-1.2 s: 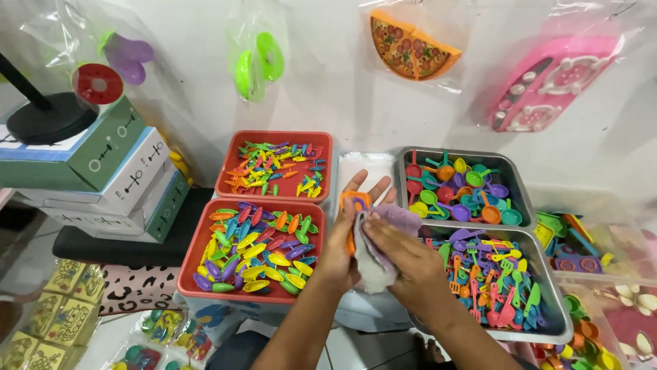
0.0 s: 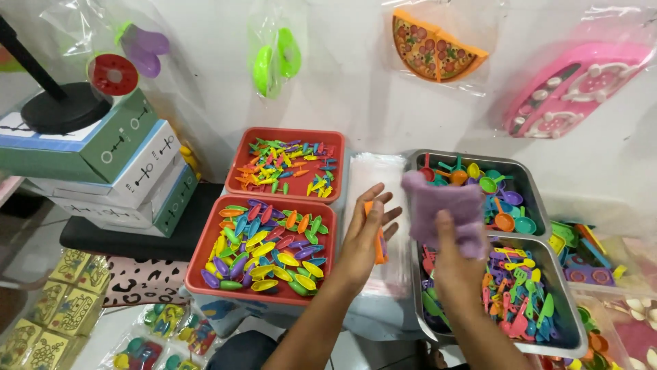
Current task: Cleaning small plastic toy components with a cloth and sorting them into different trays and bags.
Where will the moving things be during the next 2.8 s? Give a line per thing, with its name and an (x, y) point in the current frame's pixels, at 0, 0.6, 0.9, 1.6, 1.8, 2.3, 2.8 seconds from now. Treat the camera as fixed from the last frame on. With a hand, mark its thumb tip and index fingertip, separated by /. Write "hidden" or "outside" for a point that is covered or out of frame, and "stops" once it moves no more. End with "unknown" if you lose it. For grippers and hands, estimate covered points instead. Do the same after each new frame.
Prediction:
orange toy stove with purple burners: (376, 232) (374, 243) (373, 238) (370, 223) (368, 224) (365, 222) (368, 217)
purple cleaning cloth: (446, 215) (389, 223) (388, 236) (391, 254) (392, 258) (382, 270) (384, 257)
left hand: (375, 204)/(383, 184) (360, 202)/(381, 183) (364, 207)/(384, 185) (345, 201)/(373, 175) (341, 201)/(371, 177) (340, 201)/(372, 181) (348, 203)/(375, 171)
right hand: (435, 220)/(444, 234) (369, 269)/(371, 222) (378, 275)/(383, 236) (382, 263)/(403, 239) (387, 262)/(406, 247) (376, 273)/(393, 257) (366, 285)/(406, 240)

